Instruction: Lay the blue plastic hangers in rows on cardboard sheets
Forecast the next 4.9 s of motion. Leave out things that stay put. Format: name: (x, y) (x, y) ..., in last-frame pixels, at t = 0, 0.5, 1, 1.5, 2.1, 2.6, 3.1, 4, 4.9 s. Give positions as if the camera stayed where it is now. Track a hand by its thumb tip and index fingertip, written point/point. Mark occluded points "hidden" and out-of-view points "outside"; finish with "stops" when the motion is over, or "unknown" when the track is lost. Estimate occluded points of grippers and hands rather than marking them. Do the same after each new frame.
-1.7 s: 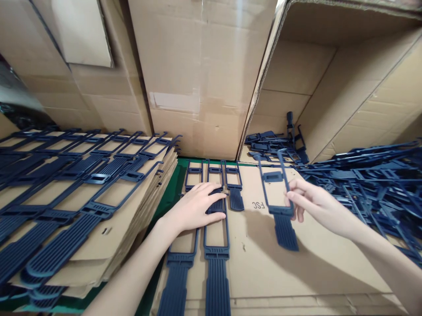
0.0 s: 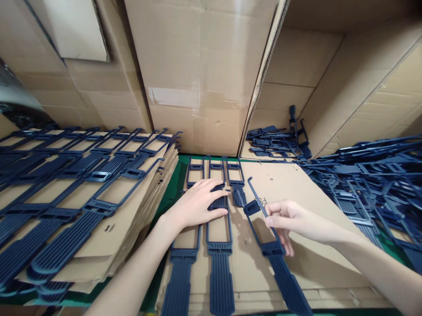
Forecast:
blue plastic hanger: (269, 244) (254, 236) (251, 241) (251, 241) (252, 241) (251, 240) (251, 239) hidden (251, 241)
right hand: (263, 222)/(272, 229) (254, 215)/(258, 222) (256, 216)/(266, 228) (244, 212)/(237, 206) (247, 212)/(242, 212) (246, 210)/(241, 210) (243, 218)/(237, 185) unknown

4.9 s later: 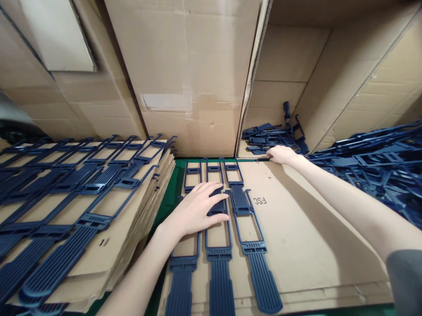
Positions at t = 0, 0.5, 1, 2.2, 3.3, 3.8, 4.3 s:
blue plastic hanger: (277, 158) (274, 158) (280, 136) (260, 182) (254, 181) stops
right hand: (273, 158)/(269, 159) (270, 155)/(268, 156) (279, 137)/(275, 135) (257, 170)/(249, 169) (256, 158)/(252, 157) (272, 157)/(269, 155) (273, 155)/(272, 155)

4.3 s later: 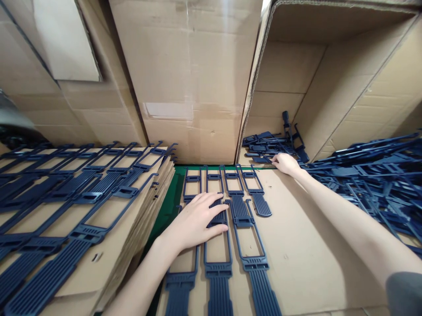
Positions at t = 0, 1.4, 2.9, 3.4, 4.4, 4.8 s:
blue plastic hanger: (277, 163) (285, 216) (298, 212) (287, 213) (293, 249) (287, 250)
right hand: (274, 163)/(272, 163) (283, 206)/(271, 209) (320, 234)/(310, 224) (284, 218)/(273, 204) (288, 252)/(280, 253) (280, 252)/(271, 254)

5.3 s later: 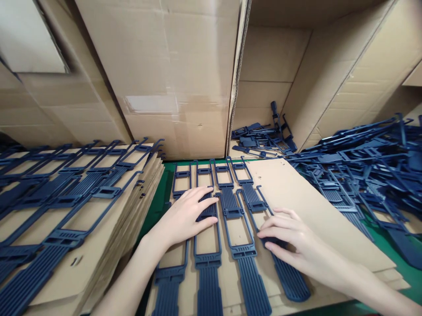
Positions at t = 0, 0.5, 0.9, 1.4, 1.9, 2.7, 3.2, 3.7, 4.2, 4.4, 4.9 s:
blue plastic hanger: hidden hidden hidden hidden (292, 156) (289, 144) (279, 148) (289, 160) (300, 155) stops
left hand: (216, 219)/(220, 201) (216, 219)/(219, 201) (240, 219)/(243, 198) (266, 201)/(253, 174) (263, 199)/(251, 176) (263, 199)/(251, 176) (263, 199)/(251, 176) (263, 199)/(252, 176) (275, 188)/(284, 191) (277, 185)/(285, 193) (267, 187)/(272, 190)
right hand: (267, 240)/(258, 241) (273, 237)/(264, 238) (282, 176)/(274, 179) (254, 164)/(250, 167) (283, 155)/(280, 154) (300, 140)/(295, 140) (274, 150)/(271, 153) (280, 158)/(277, 163) (292, 153)/(285, 157) stops

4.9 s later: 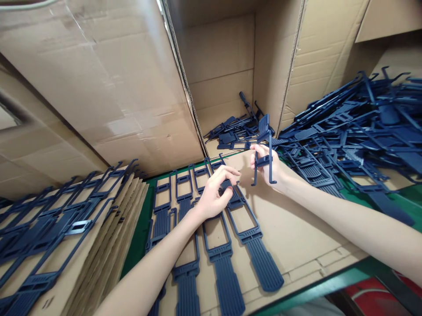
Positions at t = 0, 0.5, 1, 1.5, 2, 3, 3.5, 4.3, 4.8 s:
blue plastic hanger: (264, 144) (268, 144) (272, 145) (280, 136) (257, 152) (252, 173) (259, 169) (252, 175) (247, 176)
left hand: (233, 187)/(237, 188) (227, 194)/(231, 199) (226, 193)/(232, 200) (235, 193)/(242, 188) (236, 194)/(242, 190) (235, 195)/(244, 183) (236, 195)/(244, 184) (236, 195)/(244, 187) (237, 195)/(244, 189)

